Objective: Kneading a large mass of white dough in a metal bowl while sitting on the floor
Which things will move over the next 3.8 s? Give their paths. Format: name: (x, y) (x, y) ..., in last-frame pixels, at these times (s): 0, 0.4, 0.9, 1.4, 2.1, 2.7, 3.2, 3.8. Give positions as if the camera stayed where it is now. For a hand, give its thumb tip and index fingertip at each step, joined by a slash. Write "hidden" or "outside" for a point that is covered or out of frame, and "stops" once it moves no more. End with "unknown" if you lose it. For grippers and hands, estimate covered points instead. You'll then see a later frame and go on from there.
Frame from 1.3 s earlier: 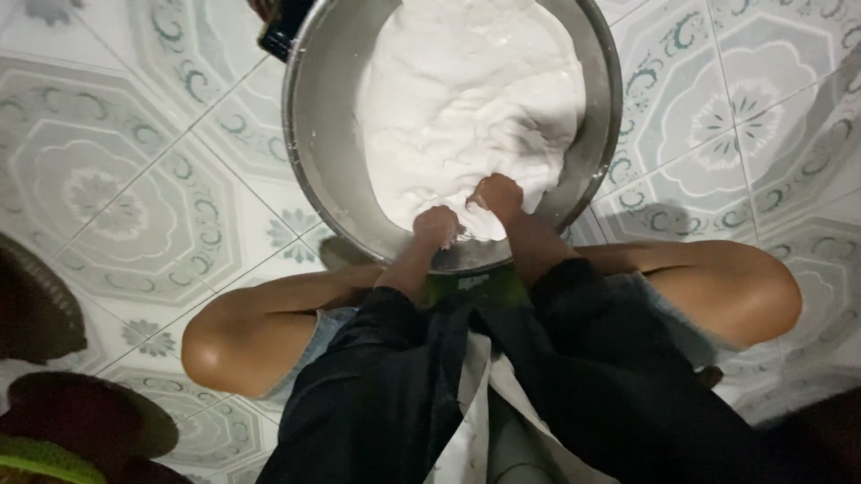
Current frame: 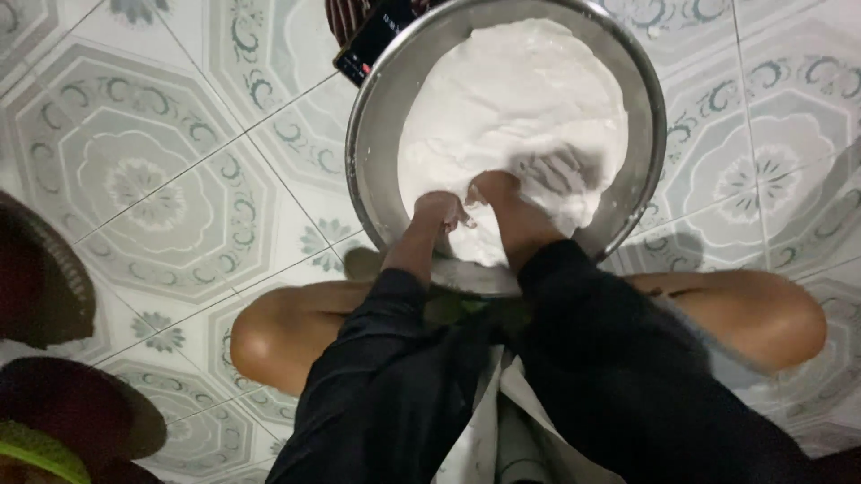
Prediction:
large mass of white dough: (511, 138) (505, 163) (502, 141) (502, 137) (503, 130) (506, 144) (497, 126) (497, 135)
left hand: (466, 221)/(457, 231) (455, 217)/(454, 218) (452, 196)/(449, 205) (462, 193)/(455, 205) (473, 155)/(468, 165) (443, 179)/(442, 187) (432, 176)/(425, 176) (438, 180)/(432, 189)
right hand: (475, 197)/(479, 199) (475, 205)/(492, 211) (481, 175)/(492, 182) (479, 169)/(486, 170) (508, 154)/(535, 168) (513, 159)/(527, 161) (419, 133)/(449, 133) (423, 126)/(439, 131)

